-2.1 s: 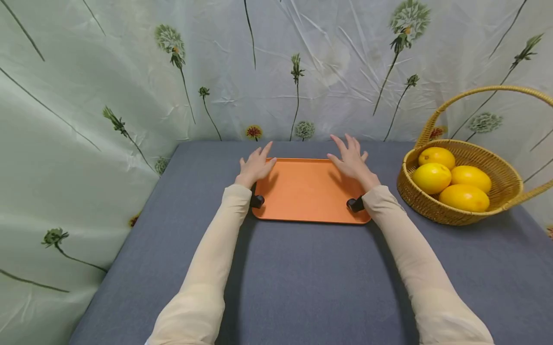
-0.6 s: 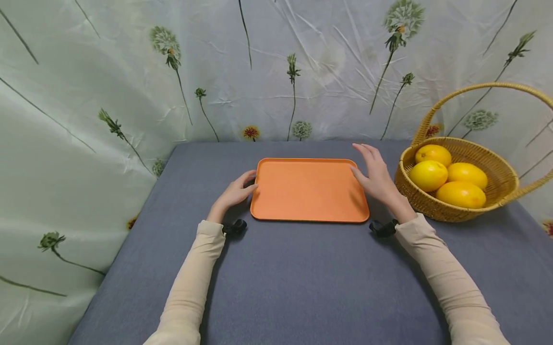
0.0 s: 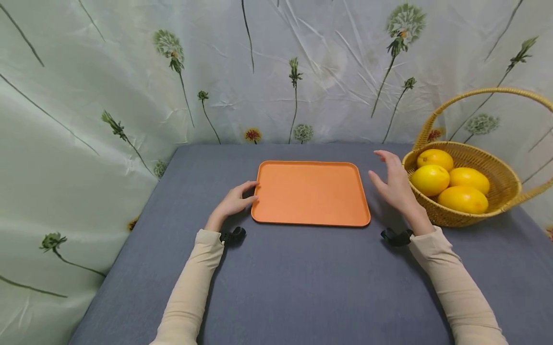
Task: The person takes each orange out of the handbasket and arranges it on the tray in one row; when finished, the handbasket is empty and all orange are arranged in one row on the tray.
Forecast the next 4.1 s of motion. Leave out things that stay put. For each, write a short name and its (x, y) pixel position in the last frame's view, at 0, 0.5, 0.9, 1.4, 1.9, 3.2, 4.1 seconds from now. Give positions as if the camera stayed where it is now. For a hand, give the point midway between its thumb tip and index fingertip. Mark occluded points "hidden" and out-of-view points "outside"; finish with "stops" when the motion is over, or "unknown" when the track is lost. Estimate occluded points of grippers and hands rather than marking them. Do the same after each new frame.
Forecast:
yellow-orange round orange: (429, 179) (429, 179) (429, 179) (429, 179) (429, 179) (423, 175) (420, 172)
right hand: (372, 162) (387, 159) (402, 157) (413, 158) (429, 159) (425, 169) (418, 171)

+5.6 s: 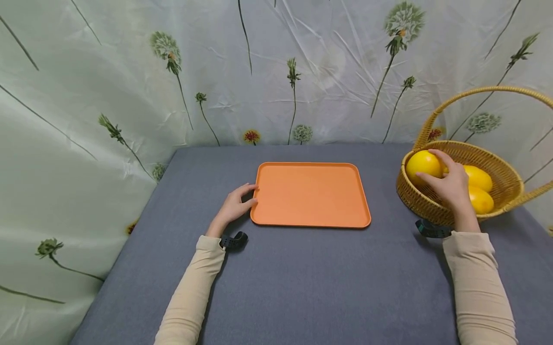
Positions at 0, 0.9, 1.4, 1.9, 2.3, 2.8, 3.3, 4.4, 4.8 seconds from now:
yellow-orange round orange: (423, 168) (427, 162) (420, 152) (403, 154) (386, 158) (368, 163) (349, 165) (318, 166) (308, 164)
right hand: (425, 161) (429, 154) (424, 147) (407, 150) (388, 154) (369, 157) (351, 158) (317, 156) (307, 155)

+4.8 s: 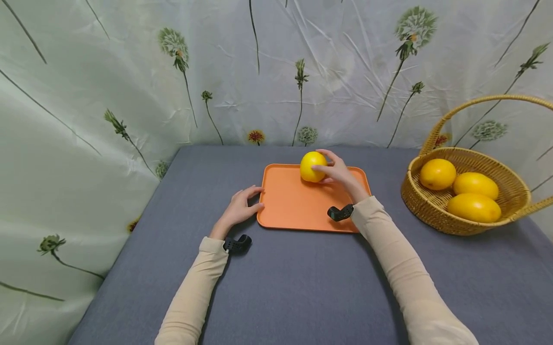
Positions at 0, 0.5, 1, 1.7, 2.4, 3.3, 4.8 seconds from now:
yellow-orange round orange: (314, 167) (299, 165) (294, 165) (279, 164) (275, 163) stops
right hand: (312, 157) (298, 155) (294, 156) (283, 157) (277, 157) (292, 160) (350, 163)

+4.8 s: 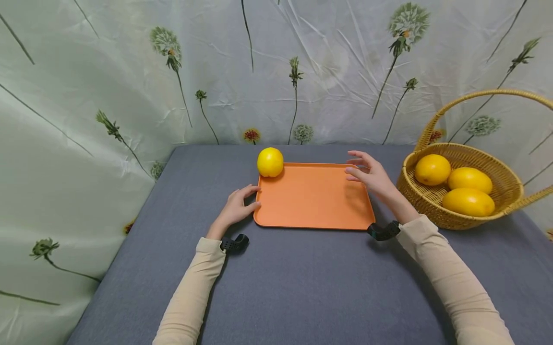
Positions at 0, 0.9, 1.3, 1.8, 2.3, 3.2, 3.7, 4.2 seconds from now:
right hand: (345, 160) (405, 145) (422, 141) (438, 138) (446, 142) (428, 162) stops

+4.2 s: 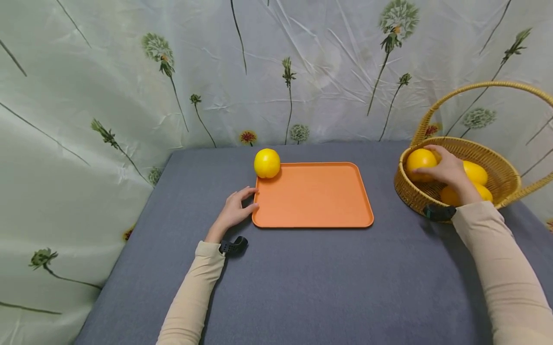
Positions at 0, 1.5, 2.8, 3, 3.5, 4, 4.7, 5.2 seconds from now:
deeper-colored round orange: (422, 165) (427, 161) (407, 151) (402, 150) (389, 152) (370, 152) (347, 155) (338, 157)
right hand: (421, 158) (427, 152) (409, 144) (404, 143) (390, 145) (370, 145) (346, 148) (336, 150)

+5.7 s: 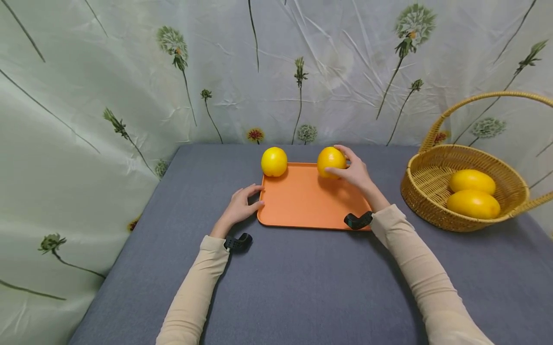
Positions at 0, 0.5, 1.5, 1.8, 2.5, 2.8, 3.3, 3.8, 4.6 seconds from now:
deeper-colored round orange: (332, 163) (321, 167) (311, 165) (307, 165) (300, 165) stops
right hand: (329, 156) (317, 160) (307, 158) (304, 158) (299, 157) (300, 158) (308, 160) (320, 163) (340, 165)

